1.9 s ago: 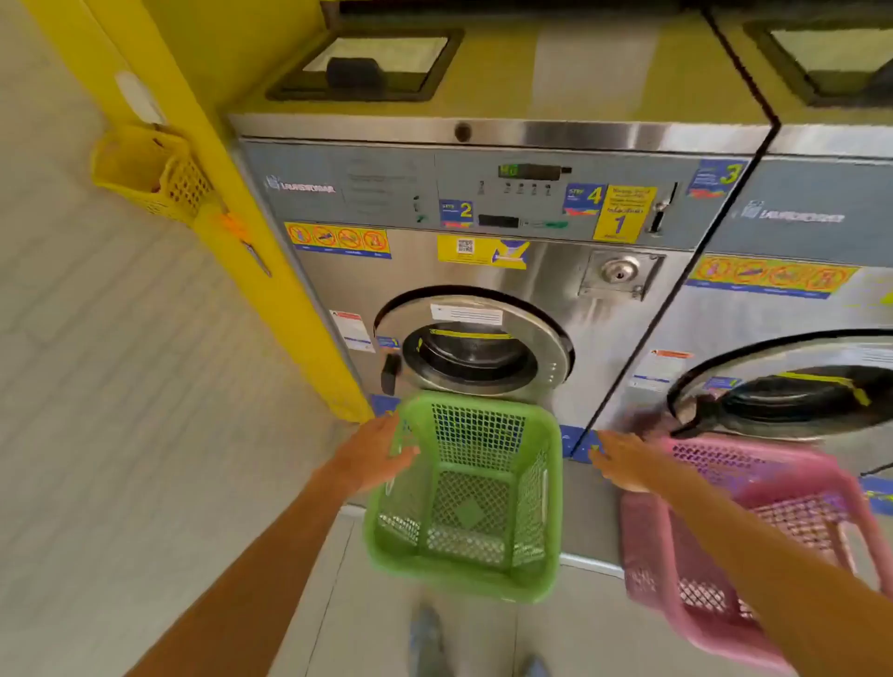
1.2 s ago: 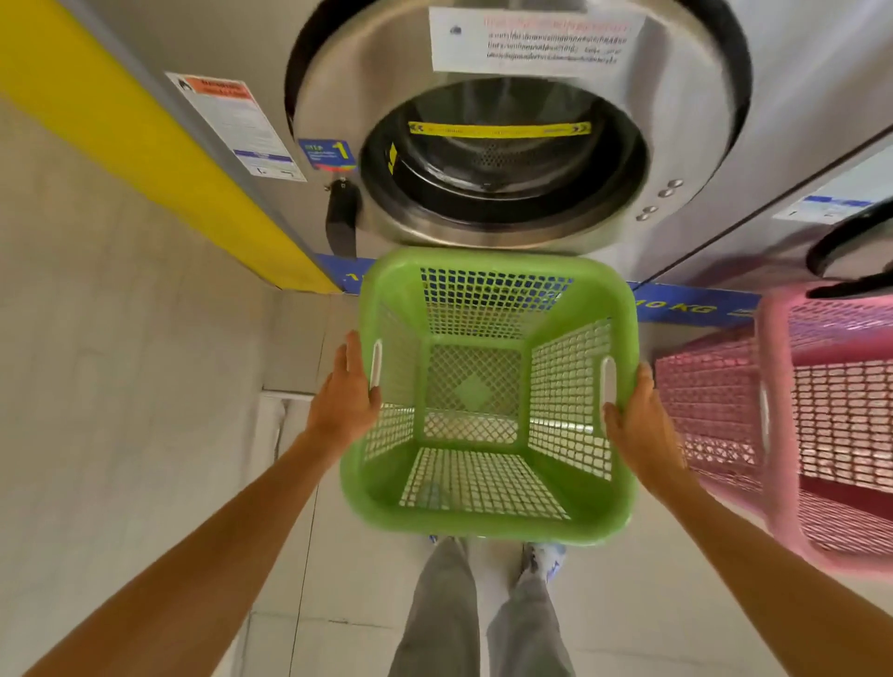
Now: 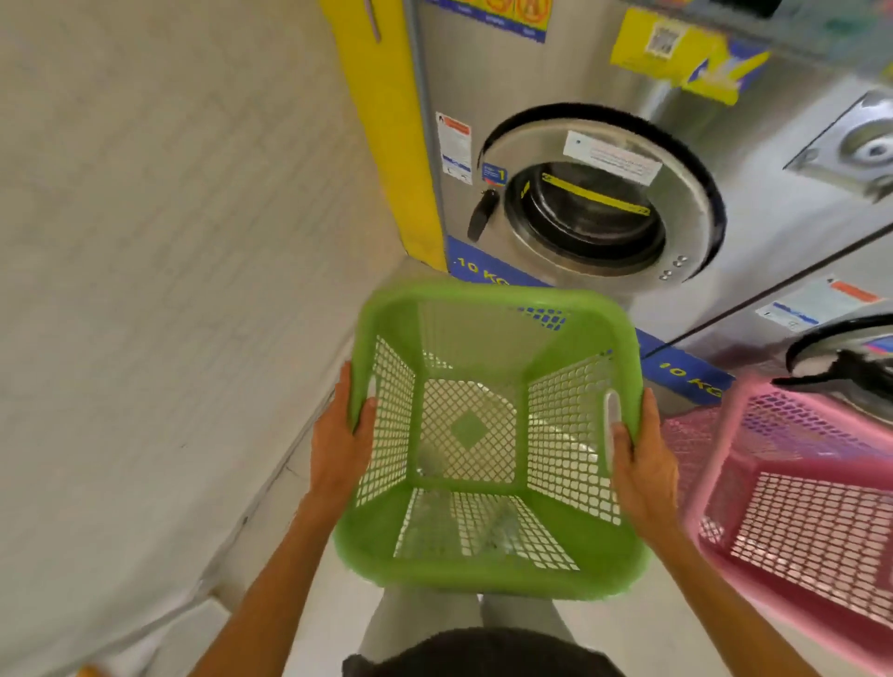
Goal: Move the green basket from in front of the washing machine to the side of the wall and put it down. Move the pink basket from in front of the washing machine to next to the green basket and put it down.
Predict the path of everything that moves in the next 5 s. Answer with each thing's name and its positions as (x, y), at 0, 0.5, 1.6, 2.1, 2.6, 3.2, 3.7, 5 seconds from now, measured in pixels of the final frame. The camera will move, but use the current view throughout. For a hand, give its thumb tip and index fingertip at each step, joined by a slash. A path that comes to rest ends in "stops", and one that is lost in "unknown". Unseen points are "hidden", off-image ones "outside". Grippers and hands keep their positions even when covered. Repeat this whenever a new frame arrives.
green plastic laundry basket: (486, 436) (333, 566) (231, 631) (263, 574) (263, 574) (271, 569) (257, 557) (257, 557)
left hand: (372, 396)/(342, 358) outside outside outside outside outside outside outside
right hand: (620, 427)/(649, 394) (437, 475)/(440, 422) (231, 571)/(229, 528) (275, 533)/(260, 503) (270, 533)/(260, 505) (273, 536)/(267, 504) (201, 604)/(210, 556) outside

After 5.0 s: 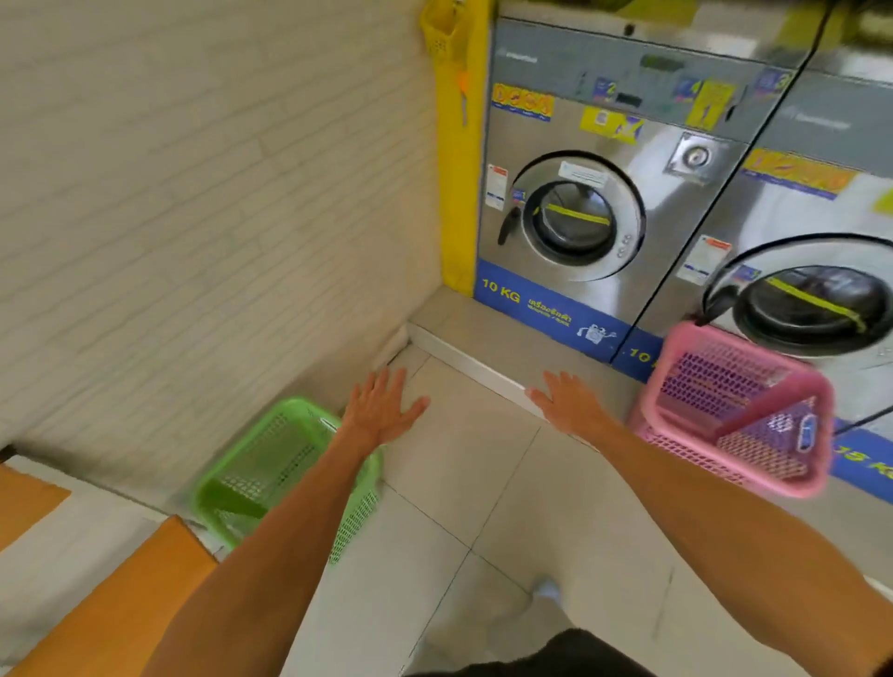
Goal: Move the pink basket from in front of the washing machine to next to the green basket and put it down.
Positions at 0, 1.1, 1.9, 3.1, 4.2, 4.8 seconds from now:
pink plastic laundry basket: (735, 409) (735, 409) (731, 402) (683, 399) (498, 340) (432, 302)
left hand: (426, 397)/(402, 367) (733, 355)/(711, 331) (682, 366)/(671, 339) (617, 379)/(591, 361) (422, 376)/(382, 368) (386, 346)/(345, 338)
right hand: (532, 390)/(547, 376) (849, 420)/(857, 425) (807, 439)/(839, 432) (754, 395)/(762, 376) (540, 281)/(533, 251) (466, 253)/(460, 235)

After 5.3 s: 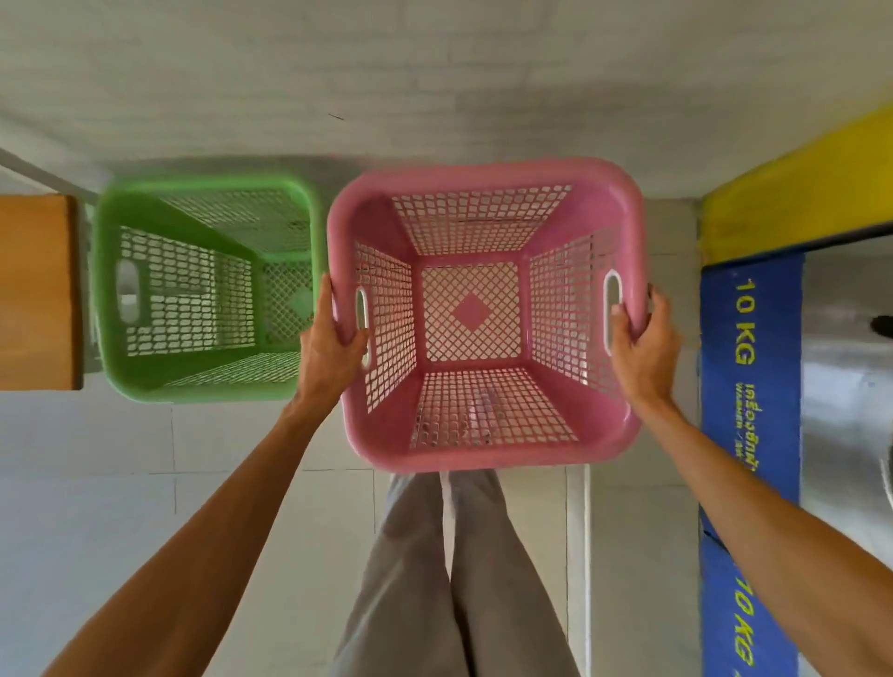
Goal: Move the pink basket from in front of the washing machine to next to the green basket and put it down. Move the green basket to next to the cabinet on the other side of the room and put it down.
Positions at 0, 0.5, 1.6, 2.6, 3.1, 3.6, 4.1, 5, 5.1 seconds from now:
green plastic laundry basket: (220, 289) (220, 289) (220, 289) (220, 289) (220, 289) (224, 289) (171, 301) outside outside
pink plastic laundry basket: (483, 314) (480, 290) stops
left hand: (363, 332)/(323, 275) (386, 296)/(355, 252) (394, 299)/(350, 246) (59, 376)/(2, 317) (94, 318)/(49, 280) (130, 301)/(84, 271) (42, 308)/outside outside outside
right hand: (621, 306)/(635, 290) (584, 278)/(595, 271) (570, 287)/(611, 256) (286, 330)/(327, 296) (291, 302)/(329, 269) (309, 283)/(334, 265) (277, 254)/(302, 218) outside unknown

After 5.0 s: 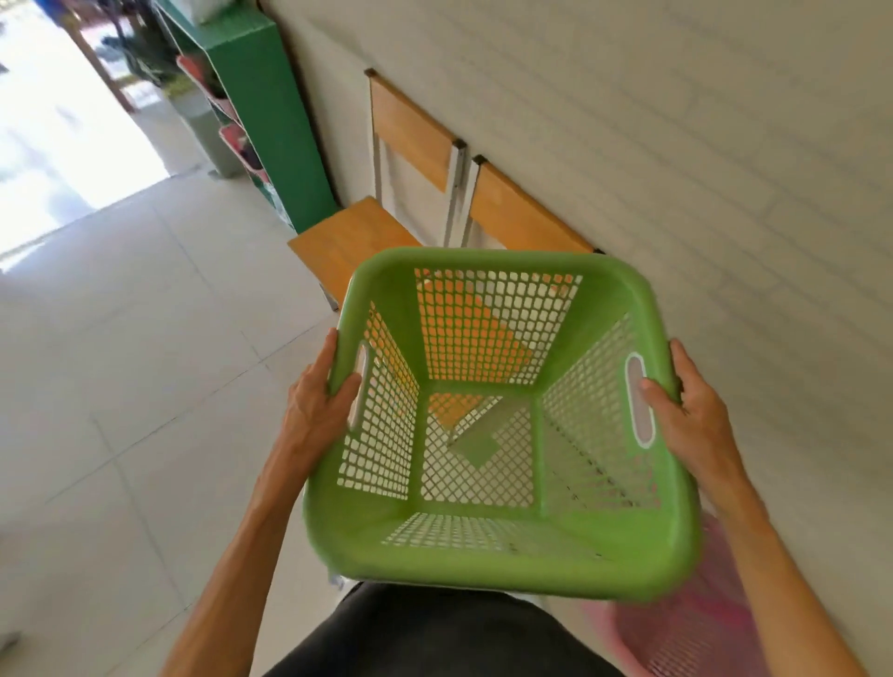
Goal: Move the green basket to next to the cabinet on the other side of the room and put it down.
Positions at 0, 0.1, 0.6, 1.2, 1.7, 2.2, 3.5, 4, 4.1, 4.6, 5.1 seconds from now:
green plastic laundry basket: (495, 423) (439, 415) (156, 399) (67, 239) (21, 141) outside (167, 49) (254, 135) (262, 143) (278, 161) (286, 173)
left hand: (353, 373)/(332, 326) (292, 371)/(265, 324) outside outside outside outside (169, 40)/(183, 17) (230, 122)/(245, 99) (236, 132)/(250, 109) (251, 150)/(265, 132) (260, 162)/(272, 148)
right hand: (643, 379)/(676, 337) (584, 362)/(616, 319) (285, 312)/(297, 265) (177, 172)/(194, 140) (119, 90)/(135, 53) (83, 58)/(117, 31) (224, 101)/(250, 92) (291, 184)/(309, 177) (296, 192)/(313, 183) (311, 202)/(327, 196) (322, 210)/(335, 205)

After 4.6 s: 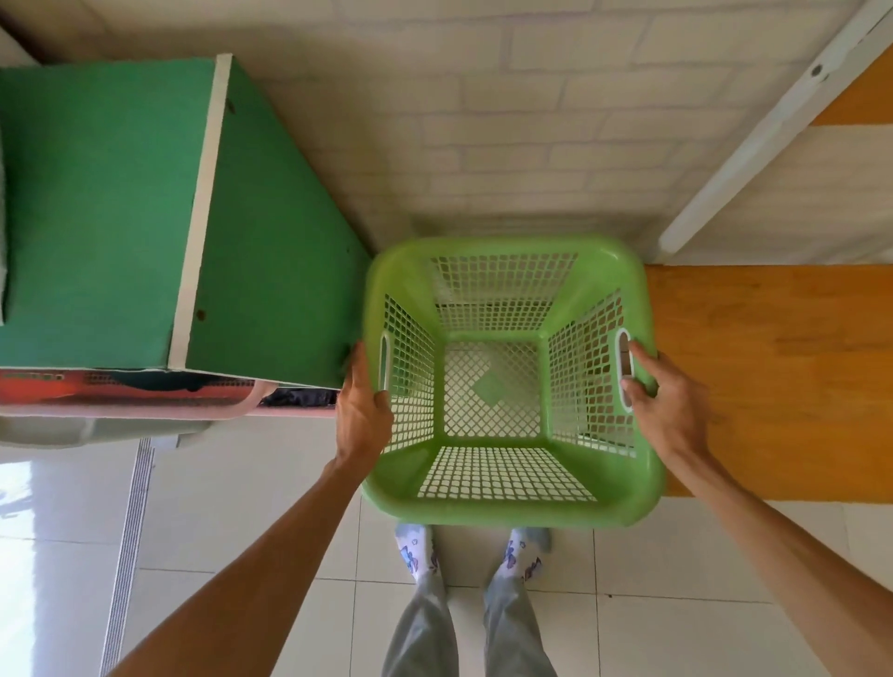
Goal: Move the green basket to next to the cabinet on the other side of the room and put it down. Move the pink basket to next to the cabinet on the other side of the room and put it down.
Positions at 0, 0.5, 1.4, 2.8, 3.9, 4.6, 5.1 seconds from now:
green plastic laundry basket: (505, 382) (499, 379) (498, 372) (655, 367) stops
left hand: (373, 401)/(355, 343) (380, 395)/(359, 348) (426, 366)/(386, 325) unknown
right hand: (623, 384)/(634, 345) (608, 370)/(616, 339) (609, 372)/(614, 340) unknown

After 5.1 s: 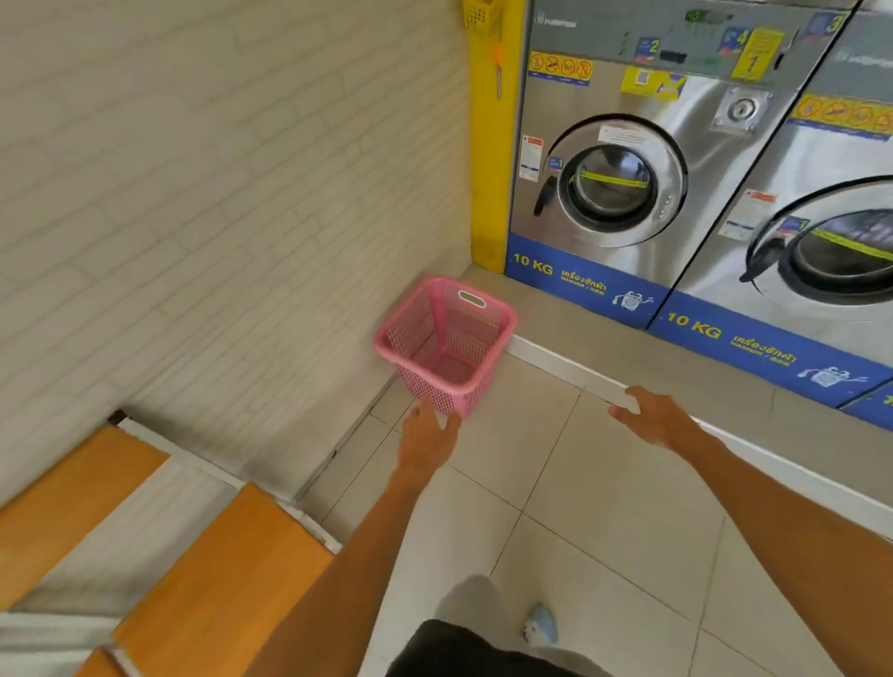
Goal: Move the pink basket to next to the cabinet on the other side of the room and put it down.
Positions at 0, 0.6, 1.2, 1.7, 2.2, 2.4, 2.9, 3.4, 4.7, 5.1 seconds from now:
pink plastic laundry basket: (446, 343) (446, 343) (446, 343) (446, 343) (451, 345) (450, 341) (456, 308) (473, 366) outside outside
left hand: (457, 412)/(429, 401) (450, 317)/(422, 321) (448, 305)/(423, 310) (427, 351)/(398, 359) (421, 362)/(400, 358) (418, 353)/(396, 347) (442, 317)/(404, 316) (527, 438)/(484, 457) unknown
right hand: (611, 412)/(627, 396) (522, 280)/(529, 280) (488, 252)/(484, 249) (479, 299)/(472, 283) (475, 297)/(468, 286) (476, 286)/(469, 273) (475, 218)/(456, 204) (457, 246)/(424, 230) outside outside

